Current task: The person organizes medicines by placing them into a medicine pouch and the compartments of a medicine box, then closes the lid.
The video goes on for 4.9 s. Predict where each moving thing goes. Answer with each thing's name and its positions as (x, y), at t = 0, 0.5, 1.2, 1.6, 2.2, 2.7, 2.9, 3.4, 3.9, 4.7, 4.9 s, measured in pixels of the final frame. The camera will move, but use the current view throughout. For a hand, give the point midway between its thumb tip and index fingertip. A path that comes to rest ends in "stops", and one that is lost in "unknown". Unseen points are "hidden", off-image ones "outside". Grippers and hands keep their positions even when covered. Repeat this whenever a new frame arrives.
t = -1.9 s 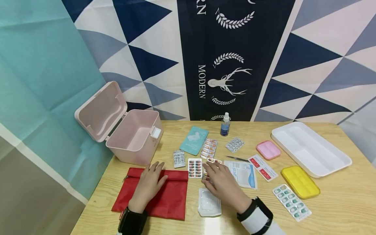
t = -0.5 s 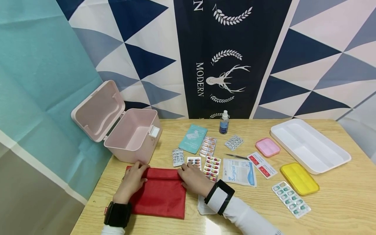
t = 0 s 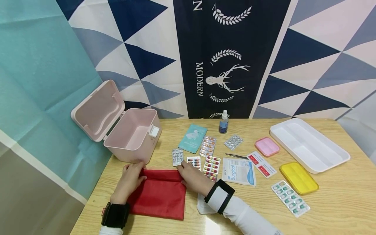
red zippered medicine pouch: (153, 193) (154, 192) (158, 182) (162, 173) (170, 166) (174, 160) (175, 157) (179, 157) (182, 156) (182, 153) (181, 152)
left hand: (151, 174) (147, 173) (144, 173) (143, 171) (146, 167) (149, 157) (150, 154) (156, 152) (161, 151) stops
right hand: (185, 175) (184, 173) (185, 161) (190, 154) (203, 147) (211, 140) (213, 138) (214, 139) (196, 157) (198, 165) (197, 164)

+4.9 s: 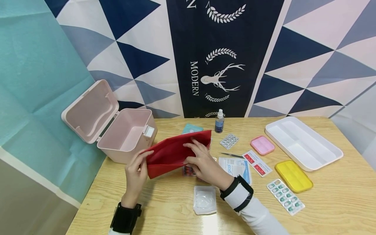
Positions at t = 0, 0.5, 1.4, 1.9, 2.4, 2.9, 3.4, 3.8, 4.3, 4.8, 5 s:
white gauze packet: (205, 200) (205, 200) (205, 200) (205, 200) (205, 198) (204, 190) (196, 171) (187, 152) (177, 157) (178, 159) (178, 160)
right hand: (192, 165) (190, 165) (204, 175) (209, 197) (208, 194) (207, 181) (205, 165) (198, 150) (186, 154) (187, 158) (188, 158)

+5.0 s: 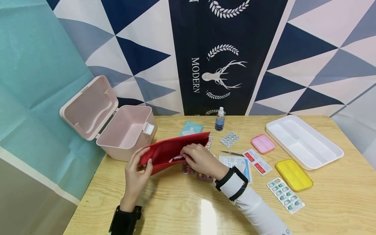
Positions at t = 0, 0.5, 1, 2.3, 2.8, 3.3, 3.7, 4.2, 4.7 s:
red and yellow capsule blister pack: (206, 177) (206, 177) (204, 167) (203, 171) (202, 173) (198, 172) (189, 162) (178, 153) (175, 154)
right hand: (189, 156) (207, 149) (213, 164) (211, 170) (212, 171) (210, 169) (198, 161) (186, 151) (184, 155)

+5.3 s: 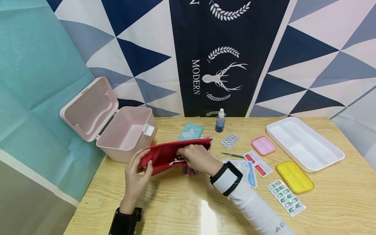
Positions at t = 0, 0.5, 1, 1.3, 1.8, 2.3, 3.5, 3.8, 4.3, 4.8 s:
right hand: (186, 157) (189, 155) (198, 161) (199, 167) (198, 169) (191, 166) (195, 167) (195, 169) (201, 173) (195, 168)

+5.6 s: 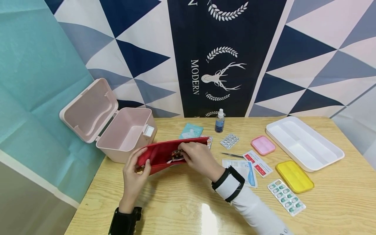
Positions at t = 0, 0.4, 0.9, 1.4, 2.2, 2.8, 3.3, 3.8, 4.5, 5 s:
red zippered medicine pouch: (172, 153) (172, 154) (172, 154) (172, 154) (169, 153) (164, 148) (162, 147) (162, 147) (164, 149) (167, 152)
white gauze packet: (176, 160) (177, 160) (176, 161) (176, 160) (176, 157) (172, 152) (171, 151) (171, 150) (174, 152) (176, 156)
red and yellow capsule blister pack: hidden hidden hidden hidden (177, 155) (172, 149) (170, 147) (171, 148) (173, 150) (176, 153)
small silver pill blister pack: hidden hidden hidden hidden hidden (174, 159) (172, 161) (177, 160) (183, 160) (189, 163)
left hand: (154, 156) (154, 156) (154, 156) (154, 155) (151, 154) (146, 151) (144, 151) (144, 151) (147, 152) (150, 154)
right hand: (186, 152) (189, 153) (191, 154) (189, 154) (185, 173) (185, 163) (177, 164) (183, 166) (188, 164) (200, 166)

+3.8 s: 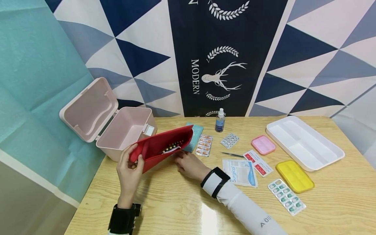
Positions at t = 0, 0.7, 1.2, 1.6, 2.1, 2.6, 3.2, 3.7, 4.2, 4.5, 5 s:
red zippered medicine pouch: (162, 147) (165, 149) (168, 152) (170, 155) (171, 156) stops
white gauze packet: (172, 150) (174, 152) (177, 156) (178, 159) (177, 161) hidden hidden hidden (178, 164) stops
red and yellow capsule blister pack: (171, 148) (174, 150) (176, 153) (178, 156) hidden hidden hidden hidden (176, 162) stops
small silver pill blister pack: (177, 160) (183, 160) (189, 163) (191, 164) (177, 157) (169, 159) (170, 163) (170, 164) hidden hidden hidden
left hand: (145, 151) (147, 152) (150, 154) (153, 157) (153, 159) stops
right hand: (183, 165) (188, 164) (200, 166) (203, 163) (186, 155) (177, 157) (175, 163) (177, 160) (189, 155) (205, 147) (215, 142)

